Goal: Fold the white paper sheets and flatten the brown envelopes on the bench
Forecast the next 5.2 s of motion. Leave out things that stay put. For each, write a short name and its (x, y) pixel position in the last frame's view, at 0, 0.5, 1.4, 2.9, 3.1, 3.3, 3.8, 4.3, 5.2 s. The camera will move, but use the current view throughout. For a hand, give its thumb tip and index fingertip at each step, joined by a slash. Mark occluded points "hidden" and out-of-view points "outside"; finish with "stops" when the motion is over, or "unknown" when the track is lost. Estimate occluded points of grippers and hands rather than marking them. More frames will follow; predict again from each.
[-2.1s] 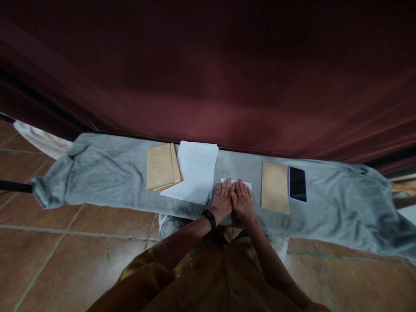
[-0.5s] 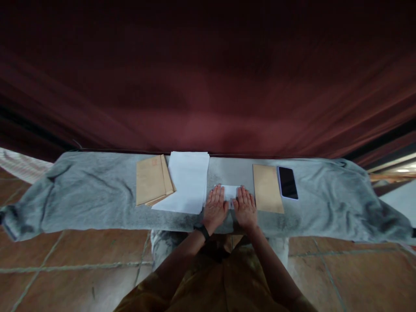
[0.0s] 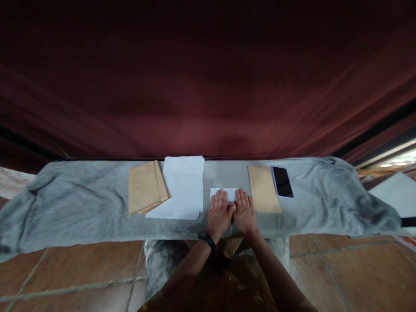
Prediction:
left hand: (231, 207)/(225, 193) (221, 206)/(218, 193) (228, 206)/(224, 193) (226, 203)/(219, 190) (232, 204)/(228, 191) (230, 205)/(228, 192) (226, 204)/(223, 191) (219, 192)/(223, 188) (217, 205)/(223, 204)
right hand: (235, 205)/(237, 192) (227, 203)/(228, 192) (233, 205)/(235, 193) (233, 204)/(239, 192) (235, 205)/(239, 193) (237, 202)/(238, 191) (234, 200)/(236, 188) (234, 199)/(236, 188) (242, 204)/(234, 199)

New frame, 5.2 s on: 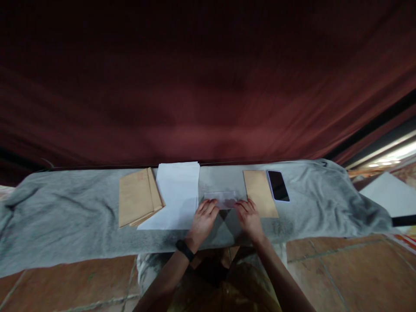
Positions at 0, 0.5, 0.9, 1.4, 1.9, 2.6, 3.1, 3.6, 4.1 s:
brown envelope: hidden hidden hidden (131, 194) (130, 208) (191, 213) (202, 221) (205, 225) (210, 229)
left hand: (214, 213)/(220, 211) (219, 213)/(222, 199) (216, 213)/(211, 199) (142, 205)/(121, 204) (137, 220)/(129, 227) (199, 228)/(200, 230) (216, 239)/(215, 205) (218, 236)/(217, 208) (218, 248)/(224, 217)
right hand: (239, 210)/(231, 205) (225, 210)/(223, 198) (226, 210)/(231, 197) (226, 211)/(232, 197) (225, 210)/(230, 198) (214, 216)/(208, 217) (224, 218)/(220, 218) (240, 216)/(237, 213) unknown

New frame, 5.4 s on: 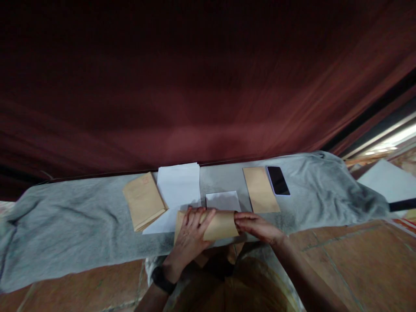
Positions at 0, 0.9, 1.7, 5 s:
folded white paper: (222, 203) (224, 205) (229, 211) hidden
brown envelope: (207, 225) (188, 222) (189, 224) (222, 192)
left hand: (210, 236)/(214, 211) (196, 233)/(189, 206) (199, 237)/(192, 207) (211, 208)/(213, 198)

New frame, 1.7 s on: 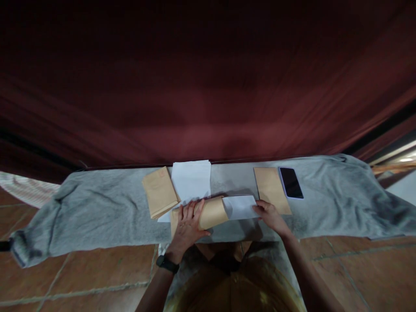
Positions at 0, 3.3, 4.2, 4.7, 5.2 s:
brown envelope: (200, 217) (232, 189) stops
left hand: (208, 230)/(203, 201) (221, 204)/(223, 194) (214, 214)/(225, 204) (233, 193)/(237, 183) (240, 188)/(243, 178)
right hand: (252, 208)/(252, 212) (246, 213)/(246, 213) (245, 214)/(242, 205) (244, 215)/(238, 204) (243, 214)/(237, 203)

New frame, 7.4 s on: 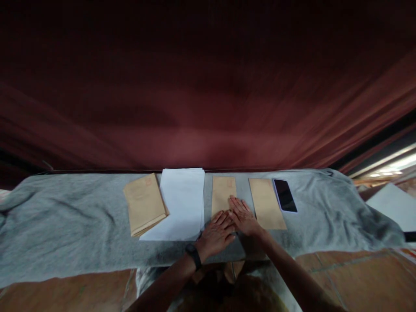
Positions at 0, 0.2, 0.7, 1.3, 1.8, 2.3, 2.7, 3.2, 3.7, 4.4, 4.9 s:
left hand: (235, 237)/(238, 226) (235, 240)/(239, 227) (228, 236)/(234, 225) (224, 230)/(228, 221) (232, 218)/(232, 210) (236, 195)/(236, 184) (230, 211)/(234, 201) (224, 222)/(230, 211) (226, 219)/(232, 205) (234, 202)/(234, 192) (229, 238)/(226, 217)
right hand: (231, 214)/(229, 200) (234, 219)/(230, 205) (229, 195)/(229, 183) (232, 226)/(229, 211) (236, 231)/(229, 222) (236, 229)/(229, 223) (235, 226)/(230, 222) (235, 230)/(229, 220) (233, 238)/(229, 225) (232, 239)/(228, 224) (233, 239)/(232, 223)

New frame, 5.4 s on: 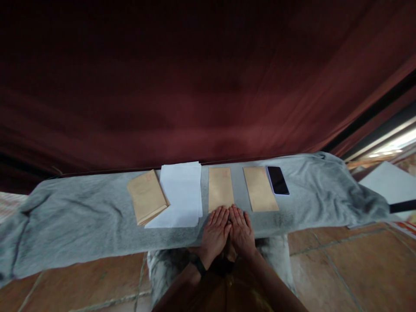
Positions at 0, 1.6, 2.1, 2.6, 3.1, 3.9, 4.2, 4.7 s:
brown envelope: (220, 190) (220, 189) (221, 188) (227, 179) (220, 191) stops
left hand: (229, 226)/(230, 210) (221, 226)/(223, 212) (214, 208)/(211, 197) (221, 202)/(219, 194) (211, 211)/(215, 199) (227, 189)/(227, 178) (230, 184)/(229, 173) (228, 218)/(232, 204)
right hand: (233, 225)/(230, 209) (227, 208)/(228, 196) (228, 223)/(223, 211) (233, 201)/(226, 202) (229, 211)/(223, 218) (227, 224)/(226, 209) (227, 223)/(225, 209) (236, 220)/(228, 209)

